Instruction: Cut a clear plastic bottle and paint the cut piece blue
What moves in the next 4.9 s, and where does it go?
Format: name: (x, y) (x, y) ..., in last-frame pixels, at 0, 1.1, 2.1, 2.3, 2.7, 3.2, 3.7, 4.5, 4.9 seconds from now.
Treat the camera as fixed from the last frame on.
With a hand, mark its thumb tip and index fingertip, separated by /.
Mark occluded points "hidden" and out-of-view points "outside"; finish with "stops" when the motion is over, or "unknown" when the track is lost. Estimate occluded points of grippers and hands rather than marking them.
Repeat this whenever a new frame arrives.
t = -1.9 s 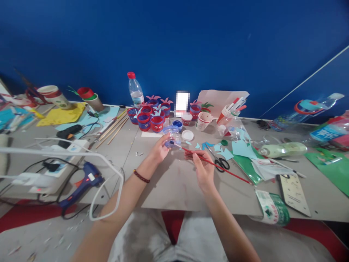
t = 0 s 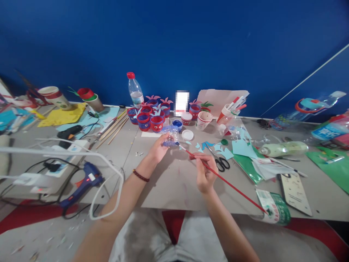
clear cut bottle piece with blue edges: (170, 136) (169, 135) (182, 142) (186, 141) (182, 143) (183, 142) (175, 138) (167, 132) (168, 132)
long red paintbrush: (220, 177) (223, 177) (215, 155) (216, 159) (215, 162) (217, 161) (221, 160) (224, 171) (225, 172)
left hand: (169, 132)/(169, 135) (166, 131)/(169, 133) (178, 142)/(182, 139) (181, 142)/(180, 138) (184, 147)/(184, 140) (182, 142)/(183, 141) (170, 136)/(179, 137) (163, 131)/(170, 130) (166, 133)/(171, 130)
right hand: (199, 160)/(196, 159) (199, 159)/(196, 159) (190, 143)/(196, 136) (193, 144)/(200, 137) (192, 146)/(199, 139) (194, 146)/(199, 140) (207, 144)/(201, 138) (200, 153)/(197, 151) (199, 154)/(196, 153)

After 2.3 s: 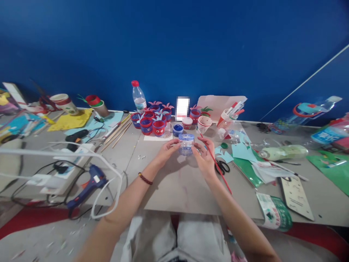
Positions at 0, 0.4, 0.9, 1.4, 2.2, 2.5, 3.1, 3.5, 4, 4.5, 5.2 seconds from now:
clear cut bottle piece with blue edges: (187, 144) (182, 146) (184, 145) (176, 142) (168, 136) stops
long red paintbrush: (215, 162) (214, 164) (216, 164) (220, 163) (223, 173) (224, 174) (222, 177) (217, 182) (213, 183) (213, 183) (207, 182)
left hand: (181, 145)/(180, 142) (185, 150)/(185, 144) (182, 146)/(184, 144) (171, 140)/(180, 141) (164, 135)/(171, 134) (168, 137)/(172, 134) (169, 138)/(172, 134) (170, 136)/(171, 134) (170, 136)/(170, 135) stops
right hand: (193, 148)/(200, 141) (192, 149)/(199, 143) (194, 149)/(199, 143) (207, 147)/(201, 142) (200, 156)/(197, 154) (199, 157)/(196, 156) (197, 159)/(192, 158) (192, 161)/(188, 160) (192, 162)/(187, 159) (191, 162)/(186, 160) (189, 163)/(183, 161)

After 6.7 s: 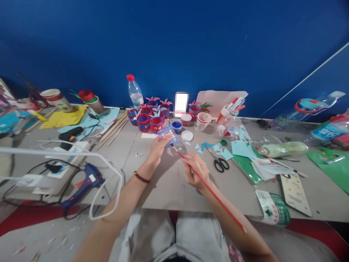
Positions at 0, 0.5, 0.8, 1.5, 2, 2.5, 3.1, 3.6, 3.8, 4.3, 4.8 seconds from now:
long red paintbrush: (208, 188) (207, 186) (205, 187) (210, 186) (212, 184) (215, 186) (218, 187) (218, 186) (218, 184) (208, 186) (209, 187)
left hand: (172, 134)/(171, 135) (171, 134)/(170, 135) (171, 134)/(169, 138) (165, 131)/(166, 134) stops
right hand: (186, 164)/(181, 162) (186, 164)/(180, 162) (184, 163)/(178, 162) (189, 163)/(183, 161) (189, 163)/(182, 160) (190, 164)/(183, 160) (193, 162)/(186, 160) (194, 162)/(186, 160) (193, 162)/(186, 160) (189, 165)/(183, 160) (189, 165)/(182, 160)

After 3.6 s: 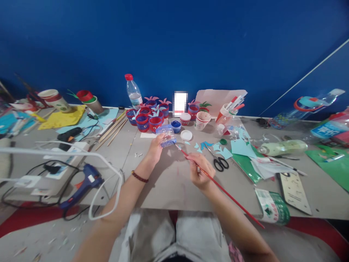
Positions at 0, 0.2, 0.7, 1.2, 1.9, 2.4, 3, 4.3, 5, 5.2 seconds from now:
clear cut bottle piece with blue edges: (166, 135) (166, 135) (166, 135) (165, 134) (166, 136) (166, 136) (167, 136) (177, 144) (178, 143) (175, 140)
long red paintbrush: (218, 185) (217, 183) (207, 185) (209, 186) (207, 185) (205, 185) (202, 186) (207, 171) (201, 172) (204, 173)
left hand: (165, 132)/(167, 135) (165, 133)/(167, 135) (166, 132)/(167, 135) (165, 131)/(167, 135) (169, 133)/(168, 134) (169, 133)/(169, 135) (170, 133)/(168, 135) (172, 146)/(180, 140) (179, 144)/(182, 141) (174, 140)/(179, 139)
right hand: (193, 161)/(185, 159) (192, 161)/(185, 159) (188, 164)/(182, 159) (188, 164)/(181, 160) (187, 163)/(180, 159) (185, 164)/(177, 159) (183, 165)/(174, 160) (197, 153)/(196, 148) (193, 155)/(190, 148) (195, 156)/(190, 148)

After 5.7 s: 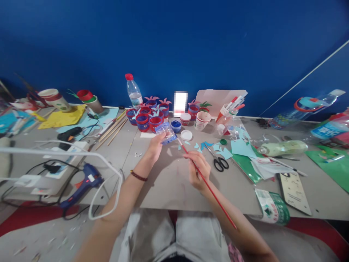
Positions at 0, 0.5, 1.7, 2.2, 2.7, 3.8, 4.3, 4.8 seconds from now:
clear cut bottle piece with blue edges: (166, 133) (166, 133) (165, 134) (165, 134) (165, 134) (168, 135) (180, 147) (180, 145)
long red paintbrush: (205, 181) (201, 184) (199, 182) (200, 184) (201, 187) (207, 178) (210, 170) (218, 168)
left hand: (166, 132)/(168, 133) (167, 133)/(168, 133) (167, 133)/(167, 133) (166, 133)/(167, 134) (166, 133)/(167, 133) (169, 134)/(170, 134) (179, 153)/(184, 143) (178, 146)/(180, 144)
right hand: (191, 161)/(183, 156) (186, 164)/(177, 161) (186, 163)/(177, 160) (187, 164)/(178, 160) (186, 166)/(177, 163) (196, 158)/(189, 154) (202, 149)/(198, 147) (210, 147)/(206, 144)

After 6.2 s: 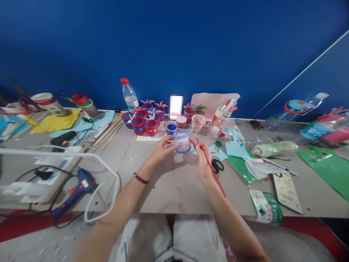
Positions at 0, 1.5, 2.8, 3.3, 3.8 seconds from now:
clear cut bottle piece with blue edges: (182, 141) (162, 136) (163, 137) stops
long red paintbrush: (209, 163) (199, 183) (202, 184) (200, 187) (199, 188)
left hand: (178, 146)/(175, 139) (160, 134)/(166, 134) (163, 135)/(167, 135) stops
right hand: (197, 146)/(197, 150) (184, 165)/(175, 158) (186, 164)/(177, 159) (184, 166)/(175, 159) (183, 167)/(174, 161)

